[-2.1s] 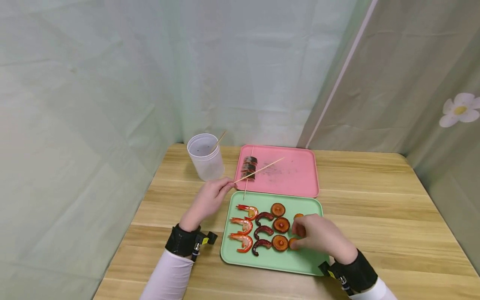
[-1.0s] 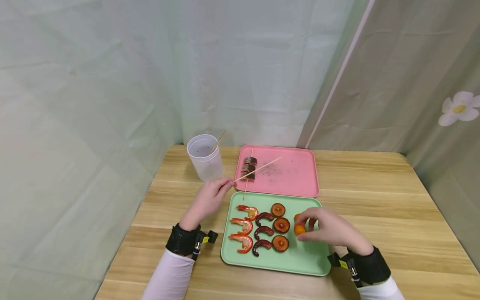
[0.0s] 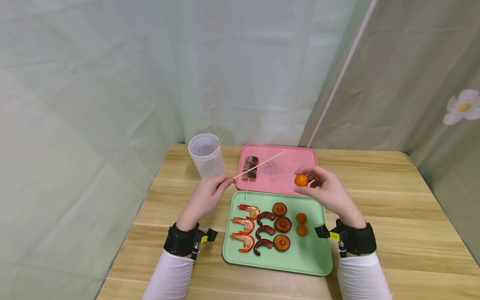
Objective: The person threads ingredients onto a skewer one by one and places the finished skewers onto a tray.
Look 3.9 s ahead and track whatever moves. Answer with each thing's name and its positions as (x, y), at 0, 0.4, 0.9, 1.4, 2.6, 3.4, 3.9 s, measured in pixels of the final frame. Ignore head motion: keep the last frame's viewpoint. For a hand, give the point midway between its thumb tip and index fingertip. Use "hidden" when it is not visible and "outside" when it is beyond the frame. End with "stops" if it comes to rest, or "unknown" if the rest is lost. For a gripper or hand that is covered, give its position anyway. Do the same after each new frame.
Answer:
bamboo skewer: (258, 166) (258, 167) (259, 169) (270, 178) (274, 178) (276, 179) (279, 180)
orange meatball: (301, 180) (302, 178) (302, 179) (307, 172) (305, 170) (301, 169) (288, 176)
left hand: (225, 182) (225, 183) (226, 184) (231, 192) (236, 188) (241, 191) (243, 197)
right hand: (288, 183) (290, 181) (291, 182) (294, 171) (296, 167) (288, 170) (274, 178)

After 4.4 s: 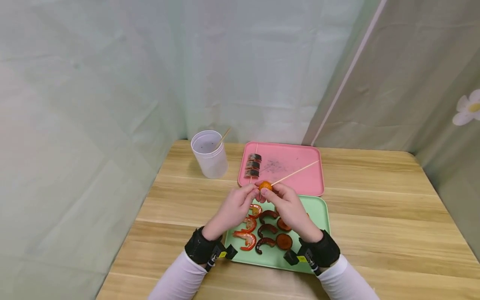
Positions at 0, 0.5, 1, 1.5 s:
right hand: (253, 190) (251, 193) (253, 194) (270, 183)

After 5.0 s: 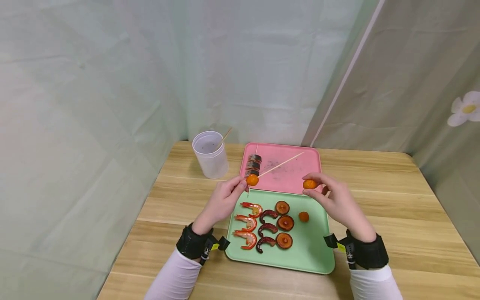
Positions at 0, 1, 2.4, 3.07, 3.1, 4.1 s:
bamboo skewer: (273, 168) (284, 178) (286, 183) (284, 179) (284, 179) (290, 183)
orange meatball: (252, 180) (257, 187) (259, 190) (258, 187) (259, 187) (264, 192)
orange meatball: (310, 184) (322, 170) (320, 177) (311, 171) (311, 171) (315, 173)
left hand: (239, 187) (243, 193) (244, 196) (245, 194) (245, 193) (251, 199)
right hand: (297, 187) (313, 166) (310, 172) (297, 171) (297, 171) (304, 176)

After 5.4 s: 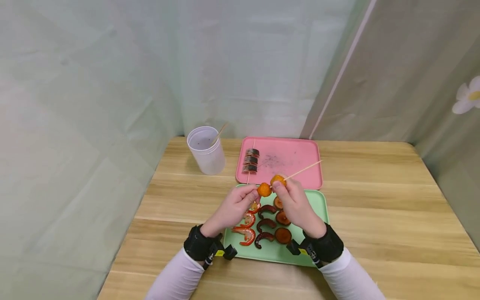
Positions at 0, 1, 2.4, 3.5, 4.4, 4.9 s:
bamboo skewer: (289, 178) (288, 174) (280, 169) (280, 170) (290, 182) (291, 183)
orange meatball: (278, 182) (277, 179) (271, 174) (271, 175) (277, 185) (277, 186)
orange meatball: hidden hidden (302, 211) (306, 184) (324, 170) (324, 169)
right hand: (266, 186) (266, 185) (292, 215) (294, 185) (314, 168) (314, 167)

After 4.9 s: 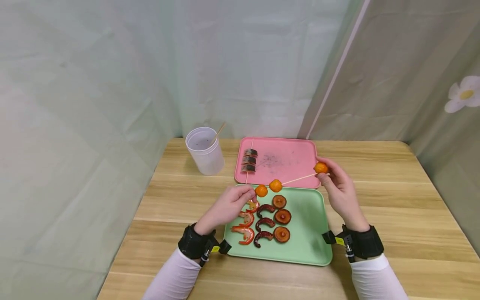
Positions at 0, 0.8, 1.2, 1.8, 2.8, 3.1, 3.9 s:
orange meatball: (321, 168) (322, 168) (322, 169) (322, 169) (312, 175) (312, 179) (309, 180)
right hand: (312, 167) (312, 166) (313, 167) (312, 166) (302, 176) (301, 180) (299, 180)

